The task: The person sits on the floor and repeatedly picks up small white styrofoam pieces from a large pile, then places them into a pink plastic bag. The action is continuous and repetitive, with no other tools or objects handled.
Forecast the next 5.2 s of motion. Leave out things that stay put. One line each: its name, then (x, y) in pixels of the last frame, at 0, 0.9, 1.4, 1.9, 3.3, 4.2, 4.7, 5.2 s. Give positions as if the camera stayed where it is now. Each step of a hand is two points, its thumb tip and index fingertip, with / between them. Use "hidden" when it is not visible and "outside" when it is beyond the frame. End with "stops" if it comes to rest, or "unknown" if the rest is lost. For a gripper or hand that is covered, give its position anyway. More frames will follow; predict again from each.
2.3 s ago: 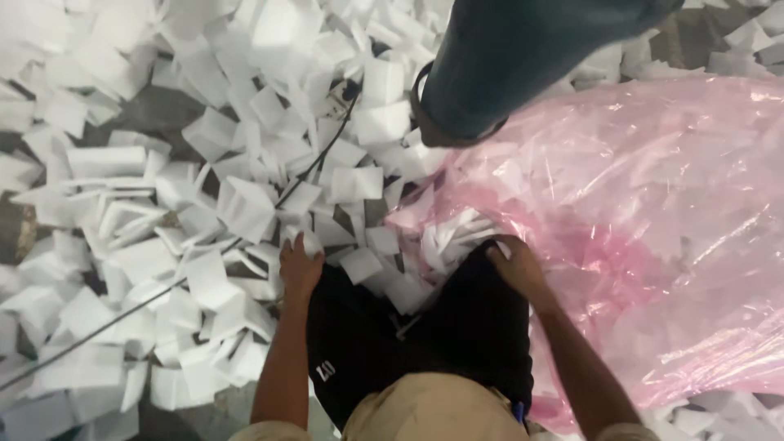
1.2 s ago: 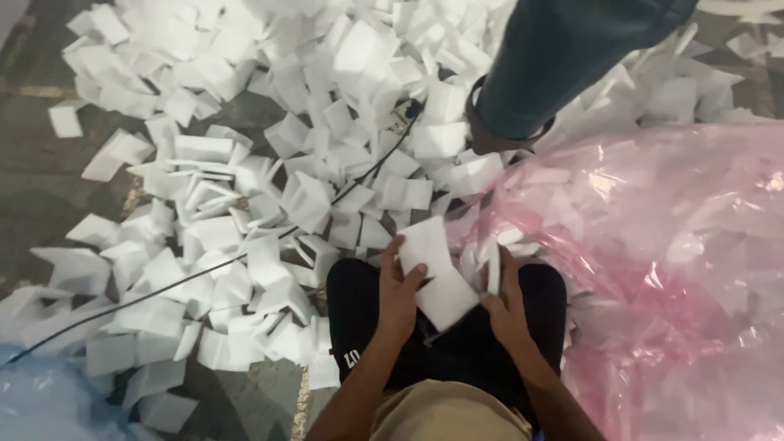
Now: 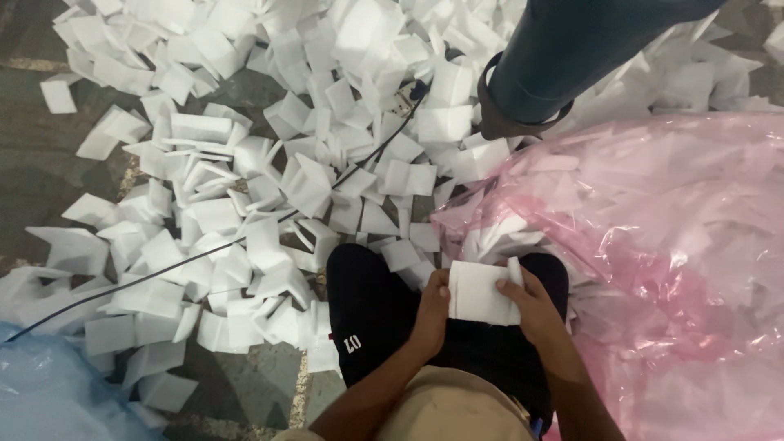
folded white foam piece: (479, 293) (484, 224) (496, 170) (482, 236) (444, 252) (460, 203) (455, 202) (449, 232)
flat white foam square: (516, 282) (513, 245) (521, 193) (522, 253) (484, 256) (490, 180) (486, 193) (479, 231)
left hand: (444, 287)/(457, 281) (458, 218)/(473, 208) (468, 150)/(490, 152) (464, 245)/(451, 229) (444, 268)/(433, 237) (462, 196)/(452, 169) (466, 215)/(447, 177) (455, 271)/(431, 210)
right hand: (501, 280)/(499, 264) (505, 231)/(508, 215) (520, 163)/(521, 147) (503, 245)/(522, 222) (495, 241)/(495, 227) (501, 192)/(484, 179) (488, 211)/(491, 184) (467, 271)/(489, 222)

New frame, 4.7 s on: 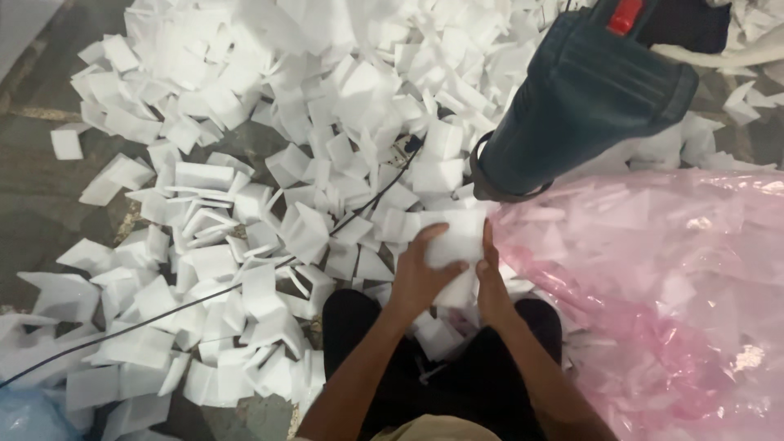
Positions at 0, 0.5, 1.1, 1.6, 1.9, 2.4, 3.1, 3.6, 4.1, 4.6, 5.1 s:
folded white foam piece: (452, 251) (447, 280) (446, 255) (452, 185) (453, 251) (497, 315) hidden hidden hidden hidden hidden
flat white foam square: (481, 243) (477, 279) (477, 261) (483, 205) (482, 251) (509, 308) hidden hidden hidden hidden hidden
folded white foam piece: (314, 288) (314, 288) (314, 288) (314, 288) (314, 288) (314, 288) (314, 288) (341, 264) (426, 306) (442, 323) (456, 253)
flat white foam square: hidden hidden hidden hidden hidden hidden hidden (505, 285) (484, 305) (473, 294) (487, 232)
left hand: (464, 265)/(445, 227) (455, 321)/(431, 260) (450, 243)/(434, 219) (456, 174)/(439, 155) (461, 244)/(445, 218) (458, 325)/(442, 291) (325, 293)/(318, 284) (334, 288)/(314, 264) (422, 311)/(417, 296) (452, 320)/(431, 283) (463, 246)/(451, 217)
right hand: (485, 259)/(485, 233) (465, 319)/(484, 270) (488, 262)/(464, 250) (498, 191)/(468, 198) (479, 264)/(488, 227) (527, 328)/(525, 308) (537, 314)/(536, 302) (504, 296)/(501, 288) (496, 309)/(496, 287) (484, 311)/(477, 279) (498, 245)/(481, 231)

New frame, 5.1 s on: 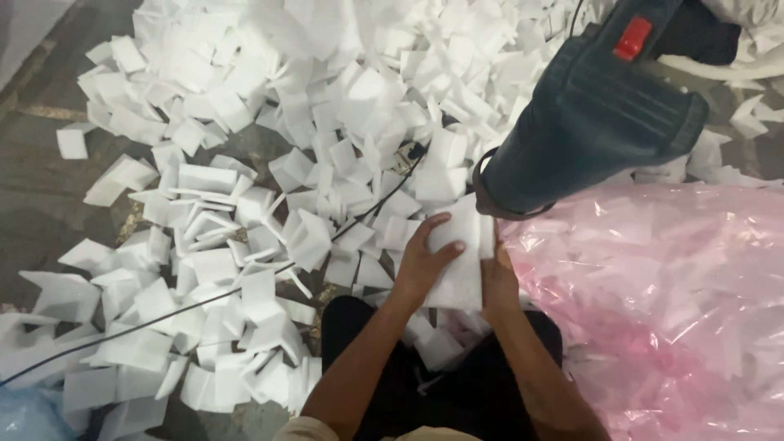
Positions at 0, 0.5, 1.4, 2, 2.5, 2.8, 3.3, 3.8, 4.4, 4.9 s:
folded white foam piece: (454, 257) (452, 263) (448, 300) (448, 195) (456, 250) (466, 298) hidden hidden hidden hidden
flat white foam square: (486, 235) (482, 247) (476, 301) (485, 219) (483, 255) (481, 302) hidden hidden hidden hidden
folded white foam piece: (258, 295) (258, 295) (258, 295) (258, 295) (258, 295) (258, 295) (258, 295) (258, 295) (308, 271) (439, 322)
flat white foam square: hidden hidden hidden hidden hidden hidden hidden (492, 280) (483, 303) (474, 298)
left hand: (461, 249)/(450, 219) (463, 266)/(443, 228) (457, 303)/(430, 253) (462, 193)/(436, 162) (463, 247)/(440, 212) (465, 300)/(446, 263) (374, 323)/(354, 303) (327, 322)/(320, 313) (314, 271)/(292, 261) (425, 321)/(408, 288)
right hand: (497, 249)/(480, 234) (485, 261)/(487, 229) (473, 318)/(477, 281) (499, 208)/(476, 217) (476, 270)/(489, 238) (477, 323)/(491, 288) (661, 286)/(646, 281) (490, 280)/(503, 271) (483, 314)/(488, 298) (480, 325)/(481, 283)

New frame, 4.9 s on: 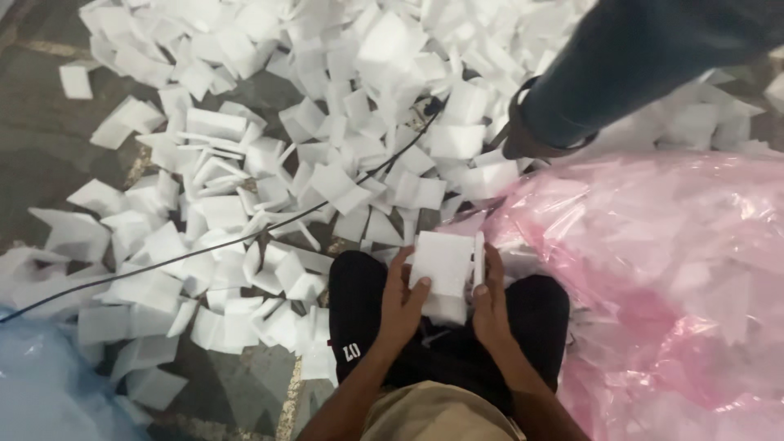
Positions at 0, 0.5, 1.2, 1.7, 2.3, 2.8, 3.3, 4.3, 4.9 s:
folded white foam piece: (441, 274) (451, 286) (474, 193) (470, 252) (464, 249) (471, 170) (464, 215) hidden hidden
flat white foam square: (478, 261) (479, 259) (503, 179) (500, 251) (492, 262) (504, 188) (490, 223) hidden hidden
folded white foam piece: (296, 276) (296, 276) (296, 276) (296, 276) (296, 276) (296, 276) (296, 276) (296, 276) (282, 265)
left hand: (427, 280)/(413, 248) (460, 281)/(440, 244) (483, 179)/(463, 148) (475, 282)/(462, 228) (469, 244)/(449, 202) (477, 160)/(458, 129) (470, 205)/(455, 174) (356, 307)/(340, 288) (317, 267)/(283, 251)
right hand: (482, 287)/(486, 248) (488, 274)/(482, 252) (518, 176)/(498, 167) (485, 282)/(507, 238) (489, 267)/(495, 232) (520, 184)/(489, 185) (500, 226)/(499, 198) (633, 263)/(617, 261) (490, 267)/(485, 241)

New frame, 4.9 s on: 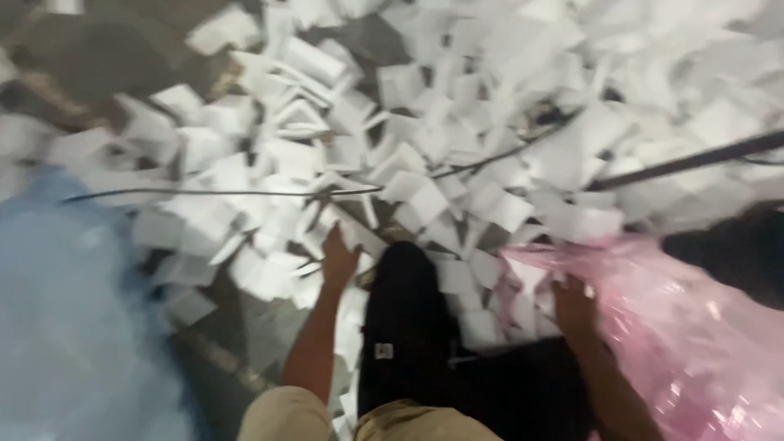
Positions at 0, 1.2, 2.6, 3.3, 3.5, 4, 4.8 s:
folded white foam piece: (333, 233) (538, 356) (590, 256) (555, 342) (556, 338) (567, 291) (584, 279)
flat white foam square: (551, 289) (554, 345) (618, 235) (573, 337) (577, 337) (588, 304) (602, 281)
left hand: (366, 243)/(338, 216) (502, 340)/(513, 310) (598, 225)/(592, 192) (539, 368)/(546, 298) (536, 362)/(540, 286) (572, 280)/(564, 234) (581, 262)/(575, 213)
right hand: (546, 305)/(552, 276) (575, 342)/(570, 328) (633, 247)/(611, 218) (527, 367)/(580, 323) (543, 355)/(582, 315) (593, 311)/(580, 279) (601, 298)/(616, 254)

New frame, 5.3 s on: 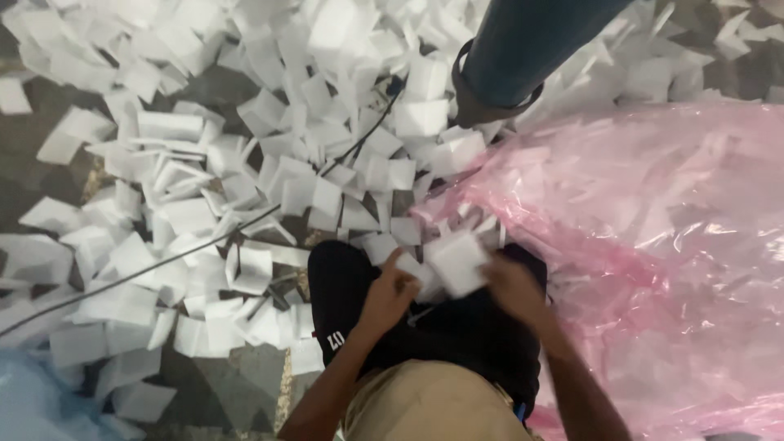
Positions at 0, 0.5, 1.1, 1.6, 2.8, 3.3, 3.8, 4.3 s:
folded white foam piece: (250, 269) (250, 269) (232, 260) (303, 234) (413, 218) (421, 168) (436, 219) (425, 235)
flat white foam square: hidden hidden hidden (428, 245) (453, 197) (456, 154) (466, 206) (459, 228)
left hand: (415, 285)/(397, 250) (288, 282)/(281, 276) (267, 264)/(230, 261) (309, 255)/(282, 234) (423, 215)/(412, 187) (433, 150)/(415, 123) (460, 246)/(445, 196) (440, 236)/(412, 196)
right hand: (491, 273)/(491, 253) (490, 235)/(487, 228) (480, 242)/(477, 235) (438, 253)/(431, 233) (469, 219)/(460, 206) (470, 158)/(447, 150) (414, 239)/(403, 211) (455, 254)/(458, 215)

